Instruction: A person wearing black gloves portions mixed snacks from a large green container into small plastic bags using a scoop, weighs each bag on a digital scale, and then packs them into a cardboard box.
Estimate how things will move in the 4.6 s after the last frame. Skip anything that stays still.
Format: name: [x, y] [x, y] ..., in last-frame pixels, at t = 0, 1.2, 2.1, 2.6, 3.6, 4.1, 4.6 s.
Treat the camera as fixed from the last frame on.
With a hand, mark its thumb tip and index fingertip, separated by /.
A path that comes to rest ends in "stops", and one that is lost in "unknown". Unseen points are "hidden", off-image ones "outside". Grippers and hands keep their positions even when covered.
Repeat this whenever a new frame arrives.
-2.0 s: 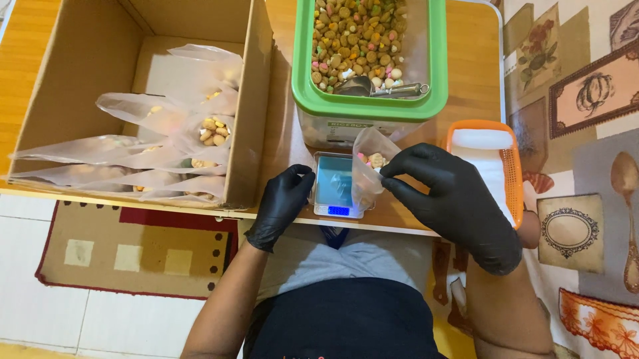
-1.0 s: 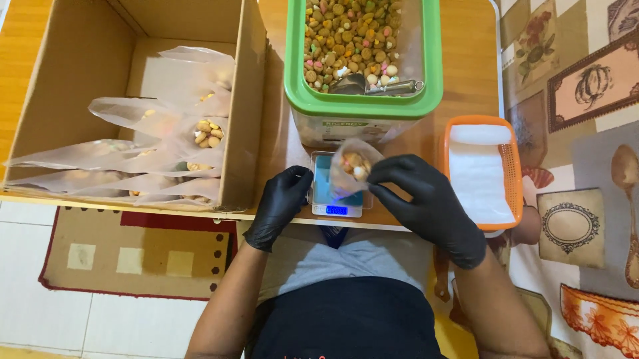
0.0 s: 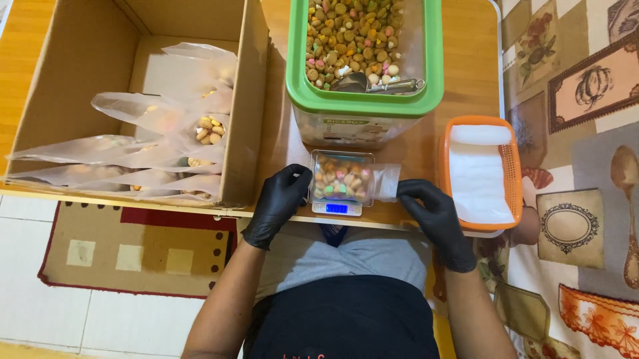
clear plastic bag of snacks: [350, 181] [388, 176] [402, 192] [351, 241] [291, 260] [297, 251] [325, 222]
left hand: [311, 173]/[311, 173] [312, 173]/[312, 174] [304, 181]/[309, 190] [334, 221]/[367, 230] [294, 242]/[285, 238] [304, 230]/[298, 231] [332, 226]/[335, 207]
right hand: [400, 197]/[397, 194] [418, 178]/[418, 178] [430, 198]/[428, 199] [361, 256]/[369, 260] [300, 298]/[295, 288] [312, 304]/[301, 287] [358, 263]/[345, 246]

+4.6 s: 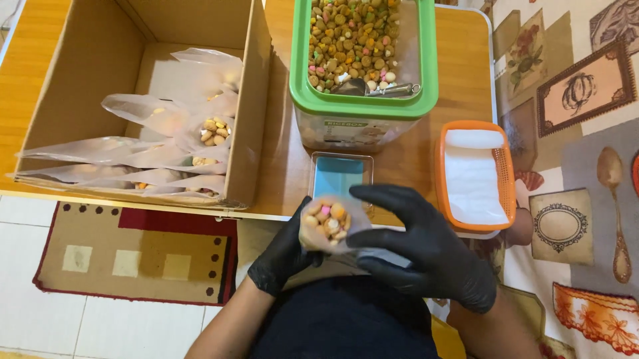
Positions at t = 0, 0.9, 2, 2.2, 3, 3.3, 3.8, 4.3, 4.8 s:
clear plastic bag of snacks: [329, 222] [352, 182] [354, 181] [343, 178] stops
left hand: [333, 229]/[336, 211] [321, 181]/[341, 210] [310, 183]/[309, 175] [311, 181]/[311, 174] [300, 185]/[294, 164] [305, 192]/[299, 168] [308, 193]/[302, 169] stops
right hand: [363, 258]/[350, 242] [375, 191]/[379, 191] [383, 191]/[382, 186] [372, 190]/[371, 186] [406, 193]/[399, 186] [403, 192]/[396, 181] [402, 192]/[396, 179] [401, 191]/[396, 179] [395, 186]/[392, 177]

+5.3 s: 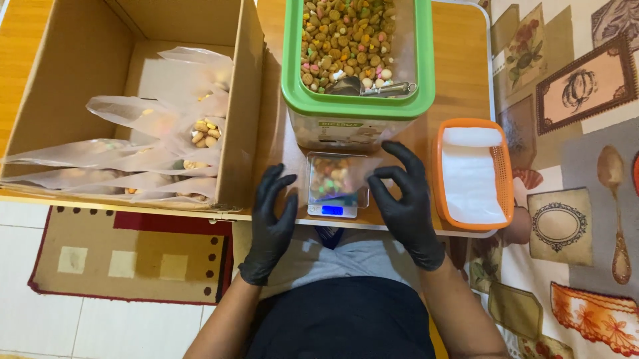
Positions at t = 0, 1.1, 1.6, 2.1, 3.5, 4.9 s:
clear plastic bag of snacks: [337, 177] [303, 188] [281, 176] [295, 158] [288, 172] [309, 134]
metal scoop: [355, 88] [343, 89] [345, 82] [339, 41] [334, 68] [364, 53]
left hand: [293, 195]/[292, 176] [264, 181]/[305, 169] [245, 163]/[276, 155] [254, 149]/[285, 146] [249, 165]/[281, 156] [280, 146]/[298, 126]
right hand: [371, 177]/[373, 177] [349, 90]/[367, 80] [356, 59]/[369, 68] [347, 39]/[357, 39] [356, 36]/[336, 38] [401, 10]/[361, 16]

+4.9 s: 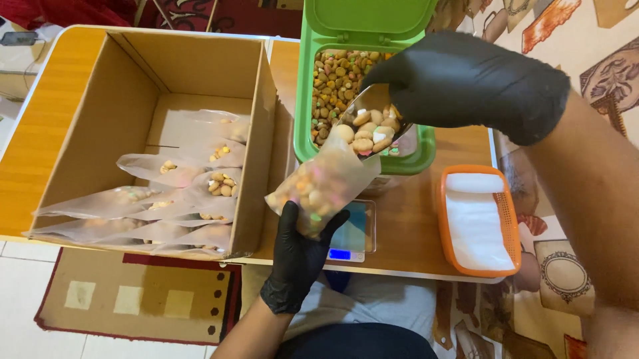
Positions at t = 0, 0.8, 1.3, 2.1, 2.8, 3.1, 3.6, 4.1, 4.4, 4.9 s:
clear plastic bag of snacks: [319, 185] [319, 184] [297, 202] [300, 220] [310, 255] [326, 261] [366, 235] [351, 226] stops
metal scoop: [371, 124] [382, 116] [377, 87] [340, 137] stops
left hand: [293, 201]/[309, 180] [289, 199]/[306, 179] [282, 219]/[285, 194] [264, 225]/[304, 225] [306, 234]/[319, 229] [316, 233]/[346, 238] [307, 236]/[307, 235] [315, 226]/[313, 220] stops
right hand: [403, 92]/[368, 91] [419, 76]/[381, 72] [411, 69]/[393, 61] [347, 129]/[341, 120] [339, 270]/[338, 273] [359, 278]/[351, 267] [393, 238]/[391, 234] [387, 232]/[383, 227] [385, 236]/[382, 235] [395, 245]/[391, 239]

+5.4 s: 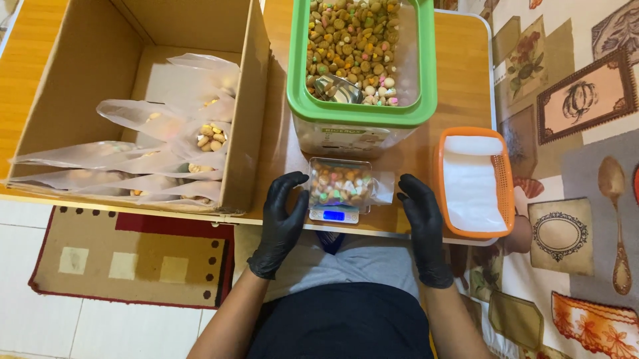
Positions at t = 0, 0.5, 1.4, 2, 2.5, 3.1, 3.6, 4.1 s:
clear plastic bag of snacks: [346, 186] [346, 186] [346, 186] [346, 186] [346, 186] [356, 186] [347, 136] [389, 114]
left hand: [304, 190]/[306, 176] [306, 196]/[304, 179] [306, 195]/[305, 179] [307, 195]/[307, 180] [306, 196]/[307, 180] [332, 198]/[331, 150] [362, 161]/[345, 116] [372, 148]/[360, 106]
right hand: [405, 197]/[409, 177] [402, 198]/[407, 177] [390, 189]/[386, 186] [392, 183]/[389, 184] [382, 183]/[385, 190] [382, 184]/[384, 188] [368, 170]/[395, 86] [376, 158]/[411, 77]

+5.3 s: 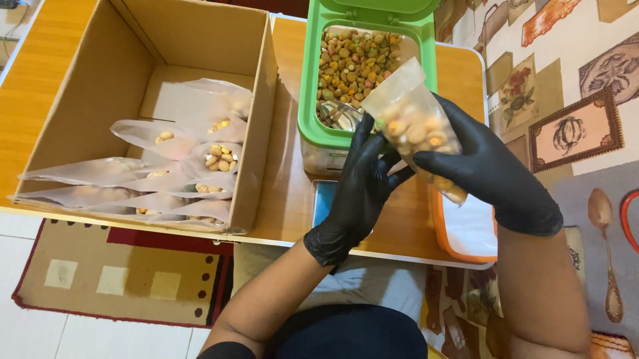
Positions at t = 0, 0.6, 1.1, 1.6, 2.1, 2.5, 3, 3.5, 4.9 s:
clear plastic bag of snacks: [415, 128] [413, 131] [417, 128] [421, 125] [376, 180] [362, 240] [360, 252] [359, 213] [349, 208]
left hand: [387, 136]/[394, 107] [383, 135]/[391, 107] [376, 122]/[399, 104] [375, 117]/[400, 99] [380, 201]/[378, 165] [358, 263]/[364, 224] [332, 233]/[352, 227] [316, 208]/[308, 198] [311, 204]/[313, 198]
right hand: [414, 156]/[411, 98] [414, 156]/[411, 96] [422, 150]/[411, 96] [425, 148]/[412, 100] [386, 221]/[420, 138] [395, 230]/[397, 229] [397, 250]/[394, 248] [380, 207]/[385, 211] [396, 233]/[396, 228]

